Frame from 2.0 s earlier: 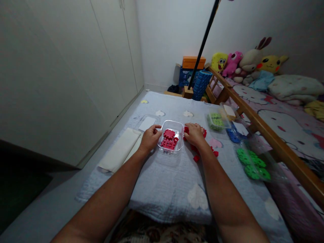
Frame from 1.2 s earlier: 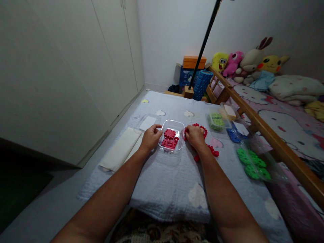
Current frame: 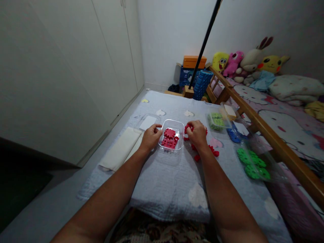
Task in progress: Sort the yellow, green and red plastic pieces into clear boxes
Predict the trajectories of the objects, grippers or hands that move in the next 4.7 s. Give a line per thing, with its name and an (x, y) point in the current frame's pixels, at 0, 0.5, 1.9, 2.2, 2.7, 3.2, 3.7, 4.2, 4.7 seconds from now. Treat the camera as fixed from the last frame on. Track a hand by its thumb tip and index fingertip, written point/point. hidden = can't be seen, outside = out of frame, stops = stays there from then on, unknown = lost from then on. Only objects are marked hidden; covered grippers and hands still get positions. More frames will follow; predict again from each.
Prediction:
small red plastic piece: (188, 127) (180, 130) (177, 135) (177, 135) (177, 135) hidden hidden hidden hidden
small red plastic piece: hidden hidden (186, 131) (187, 130) (184, 127) (179, 131) (178, 131) (176, 130) (176, 130)
right hand: (189, 128)/(186, 127) (181, 131)/(177, 129) (189, 136)/(186, 133) (191, 135)/(188, 135) (182, 128)/(181, 127) (181, 132)/(177, 131) (180, 133)/(176, 131) (190, 132)/(187, 132) (186, 140)/(185, 139)

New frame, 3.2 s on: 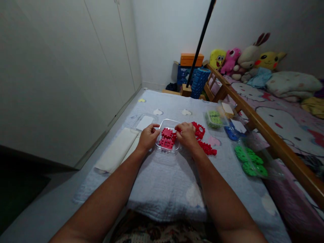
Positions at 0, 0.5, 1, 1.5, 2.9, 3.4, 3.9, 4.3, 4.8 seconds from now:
small red plastic piece: (183, 138) (183, 138) (183, 138) (182, 136) (167, 140) (170, 142) hidden hidden hidden
right hand: (178, 132)/(174, 130) (177, 132)/(173, 130) (187, 131)/(184, 131) (184, 139)/(183, 138) (168, 141)/(170, 142) (188, 128)/(185, 127) (184, 132)/(182, 130) (184, 132)/(183, 130) (178, 132)/(178, 131)

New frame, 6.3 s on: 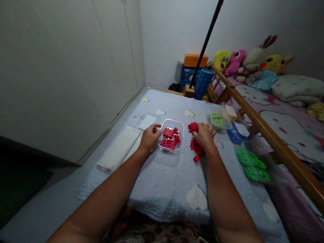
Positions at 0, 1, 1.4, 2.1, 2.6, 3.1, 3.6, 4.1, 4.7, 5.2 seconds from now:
red toothed square piece: (193, 128) (192, 127) (190, 129) (184, 127) (167, 140) (165, 142) stops
short red plastic bar: hidden hidden hidden hidden hidden (187, 133) (187, 133) (188, 132) (178, 138) (177, 141)
right hand: (195, 131)/(195, 127) (192, 131)/(194, 126) (192, 132)/(191, 127) (181, 131)/(184, 123) (163, 143)/(166, 136) (193, 127)/(189, 126) (191, 133)/(187, 127) (189, 133)/(186, 133) (180, 140)/(174, 140) (193, 129)/(187, 126)

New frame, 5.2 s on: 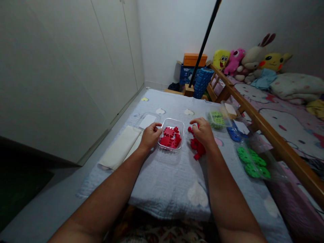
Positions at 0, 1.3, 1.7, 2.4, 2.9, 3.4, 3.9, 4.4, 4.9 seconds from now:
small red plastic piece: (190, 130) (191, 128) (186, 124) (178, 131) (178, 131) (178, 131) hidden hidden hidden
short red plastic bar: hidden hidden hidden hidden (193, 131) (192, 126) (178, 133) (177, 135) hidden
right hand: (193, 127)/(187, 125) (193, 131)/(189, 129) (188, 127)/(184, 125) (185, 127)/(182, 126) (195, 131)/(194, 127) (191, 128)/(190, 126) (179, 135)/(175, 135) (189, 128)/(186, 127) (201, 132)/(199, 131)

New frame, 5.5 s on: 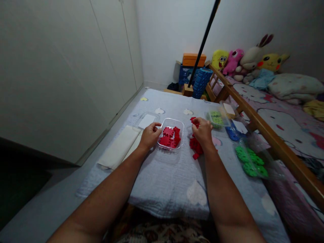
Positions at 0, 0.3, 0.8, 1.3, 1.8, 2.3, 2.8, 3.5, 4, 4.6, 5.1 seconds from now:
red notched plastic piece: (194, 122) (173, 125) (170, 131) (172, 130) (172, 129) (172, 129) (172, 129) hidden hidden hidden hidden
short red plastic bar: (197, 125) (197, 125) (197, 125) (197, 125) (197, 125) (197, 125) (193, 124) (175, 129) (176, 130) (176, 132) hidden
right hand: (194, 126)/(191, 123) (175, 130)/(171, 128) (172, 133)/(169, 134) (176, 133)/(170, 132) (182, 128)/(176, 126) (193, 131)/(194, 129) (195, 127)/(192, 125) (177, 132)/(174, 132) (179, 132)/(174, 133) (191, 133)/(189, 128) (190, 136)/(188, 132)

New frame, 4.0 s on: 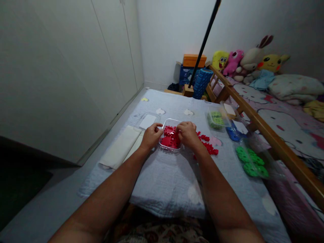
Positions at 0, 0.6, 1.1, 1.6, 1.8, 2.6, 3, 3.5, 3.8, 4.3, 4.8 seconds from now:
red slotted square piece: hidden hidden hidden hidden hidden (191, 136) (191, 138) (192, 138) (193, 133) (177, 136) (172, 141)
right hand: (180, 132)/(174, 133) (192, 133)/(189, 128) (191, 136)/(189, 133) (192, 138)/(187, 136) (190, 139)/(188, 134) (190, 139)/(188, 136) (188, 136)/(186, 133) (196, 140)/(189, 132) (197, 135)/(193, 128) (181, 133)/(181, 131) (181, 136)/(179, 136)

